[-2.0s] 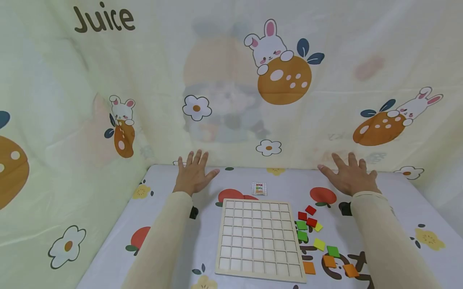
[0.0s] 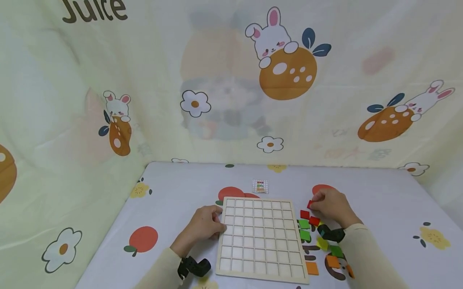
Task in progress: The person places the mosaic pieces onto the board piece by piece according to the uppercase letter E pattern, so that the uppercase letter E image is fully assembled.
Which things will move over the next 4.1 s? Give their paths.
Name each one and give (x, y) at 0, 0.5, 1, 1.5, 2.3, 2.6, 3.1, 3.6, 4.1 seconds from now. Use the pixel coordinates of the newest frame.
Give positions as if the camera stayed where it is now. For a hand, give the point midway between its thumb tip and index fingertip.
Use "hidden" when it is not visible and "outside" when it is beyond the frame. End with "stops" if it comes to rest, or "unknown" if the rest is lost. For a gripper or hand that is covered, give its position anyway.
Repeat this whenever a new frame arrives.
red square mosaic tile: (311, 205) (312, 202) (313, 202) (288, 204) (270, 211) stops
right hand: (316, 203) (314, 201) (316, 204) (291, 206) (274, 213) stops

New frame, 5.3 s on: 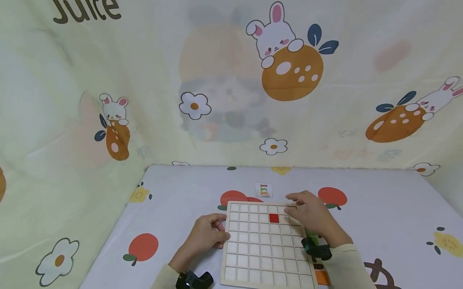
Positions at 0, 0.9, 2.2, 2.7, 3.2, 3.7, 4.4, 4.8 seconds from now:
red square mosaic tile: hidden (321, 226) (280, 215) (269, 215) (265, 215) stops
right hand: (290, 202) (323, 224) (283, 216) (272, 216) (269, 215) stops

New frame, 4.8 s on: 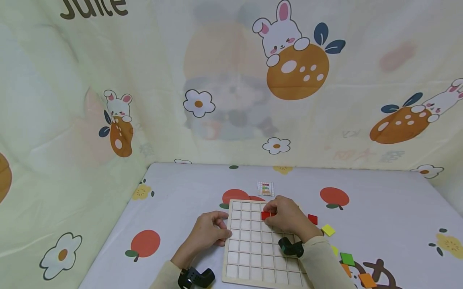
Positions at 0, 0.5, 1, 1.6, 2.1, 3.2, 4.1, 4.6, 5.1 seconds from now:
red square mosaic tile: (313, 219) (313, 219) (313, 219) (312, 218) (310, 218) (305, 210) (265, 213) (260, 214) (258, 214)
right hand: (270, 215) (280, 209) (308, 211) (317, 216) (315, 216) (309, 211) (273, 214) (268, 214) (264, 215)

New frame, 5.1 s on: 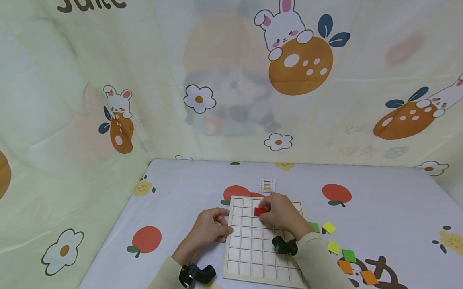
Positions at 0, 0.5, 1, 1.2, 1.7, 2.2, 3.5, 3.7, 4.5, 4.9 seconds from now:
yellow square mosaic tile: (329, 227) (329, 227) (329, 227) (329, 227) (329, 227) hidden (323, 222) (318, 221) (313, 222) (312, 219)
right hand: (265, 212) (265, 213) (264, 212) (264, 211) (274, 201) (315, 209) (326, 218) (322, 220) (315, 222) (315, 216)

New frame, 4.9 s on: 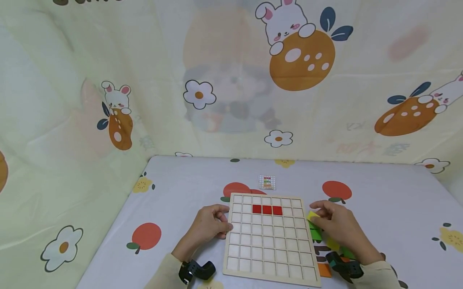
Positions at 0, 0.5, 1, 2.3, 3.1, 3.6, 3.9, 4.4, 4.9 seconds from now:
yellow square mosaic tile: (313, 216) (292, 216) (273, 217) (257, 218) stops
right hand: (315, 212) (295, 214) (279, 217) (263, 217) (264, 216) (264, 215) (276, 211) (313, 216) (318, 226)

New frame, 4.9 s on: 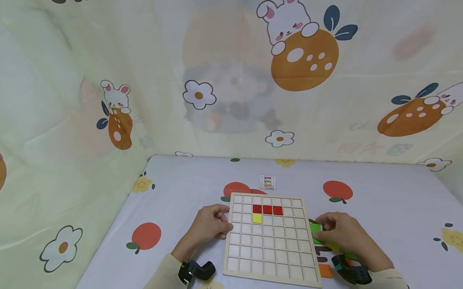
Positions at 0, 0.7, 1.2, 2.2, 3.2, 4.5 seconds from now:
green square mosaic tile: (315, 228) (315, 227) (310, 222) (301, 220) (261, 227) (258, 227)
right hand: (318, 227) (319, 223) (314, 220) (306, 221) (269, 227) (265, 228)

